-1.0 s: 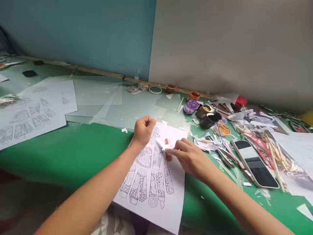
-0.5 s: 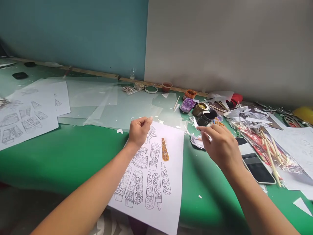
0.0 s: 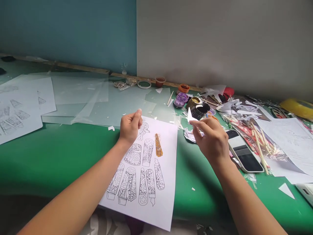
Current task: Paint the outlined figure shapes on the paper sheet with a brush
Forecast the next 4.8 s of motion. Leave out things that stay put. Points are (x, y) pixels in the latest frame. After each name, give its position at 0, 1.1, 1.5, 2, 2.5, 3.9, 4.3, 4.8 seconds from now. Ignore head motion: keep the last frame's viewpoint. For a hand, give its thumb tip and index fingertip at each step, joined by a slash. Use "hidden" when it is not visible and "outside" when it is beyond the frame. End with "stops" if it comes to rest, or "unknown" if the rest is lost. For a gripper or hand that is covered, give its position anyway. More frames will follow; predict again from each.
blue-handled paintbrush: (209, 126) (209, 126) (213, 119) (208, 127) (167, 118) (178, 123) (181, 122) (182, 122)
paper sheet with outlined figures: (142, 172) (142, 172) (142, 172) (128, 178) (139, 182) (150, 151) stops
left hand: (142, 109)/(138, 127) (131, 111)/(130, 126) (142, 108)/(139, 123) (144, 161)/(144, 159) (157, 171)/(148, 155) (186, 190)/(182, 189) stops
right hand: (196, 125)/(189, 123) (215, 121)/(214, 121) (211, 123)/(209, 117) (203, 138)/(198, 132) (174, 117)/(169, 117) (179, 109)/(173, 126) (178, 110)/(175, 125) (172, 113)/(175, 127)

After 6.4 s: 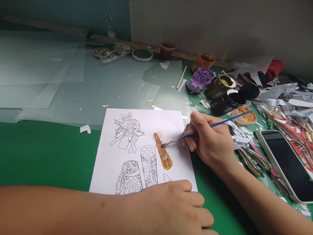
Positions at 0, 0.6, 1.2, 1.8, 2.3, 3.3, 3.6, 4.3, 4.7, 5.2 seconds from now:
right hand: (191, 109)/(191, 135) (191, 110)/(191, 136) (190, 110)/(191, 135) (194, 110)/(192, 135) (197, 107)/(196, 135) (191, 110)/(193, 137) stops

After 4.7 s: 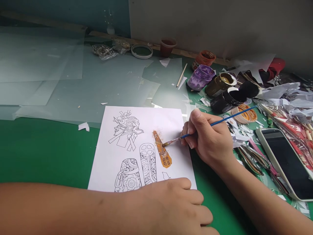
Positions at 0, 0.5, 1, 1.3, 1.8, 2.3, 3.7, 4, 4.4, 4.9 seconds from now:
right hand: (192, 107)/(192, 134) (193, 107)/(193, 134) (193, 107)/(193, 134) (192, 108)/(193, 134) (190, 108)/(193, 135) (192, 107)/(194, 133) (203, 101)/(201, 130) (203, 103)/(198, 130) (190, 107)/(187, 132) (190, 109)/(187, 133)

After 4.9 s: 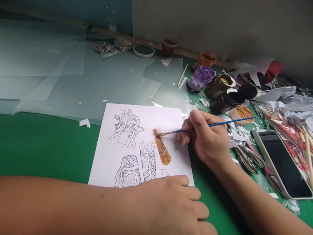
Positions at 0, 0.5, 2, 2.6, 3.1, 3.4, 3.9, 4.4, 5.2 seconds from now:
blue-handled paintbrush: (206, 126) (205, 125) (254, 127) (216, 142) (218, 140) (218, 141) (219, 141) (222, 140) (221, 139)
right hand: (191, 108)/(187, 132) (190, 109)/(187, 131) (251, 87)/(237, 130) (195, 122)/(196, 148) (198, 121)/(198, 146) (198, 121)/(198, 146) (200, 121)/(198, 146) stops

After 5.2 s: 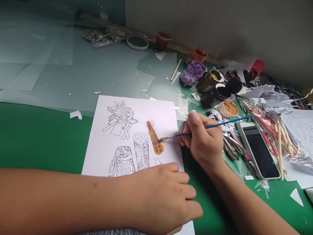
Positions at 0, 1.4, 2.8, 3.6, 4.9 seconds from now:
blue-handled paintbrush: (206, 127) (202, 131) (226, 127) (190, 116) (193, 119)
right hand: (189, 109)/(188, 134) (182, 114)/(182, 139) (216, 103)/(204, 127) (176, 115)/(177, 123) (170, 117)/(174, 133)

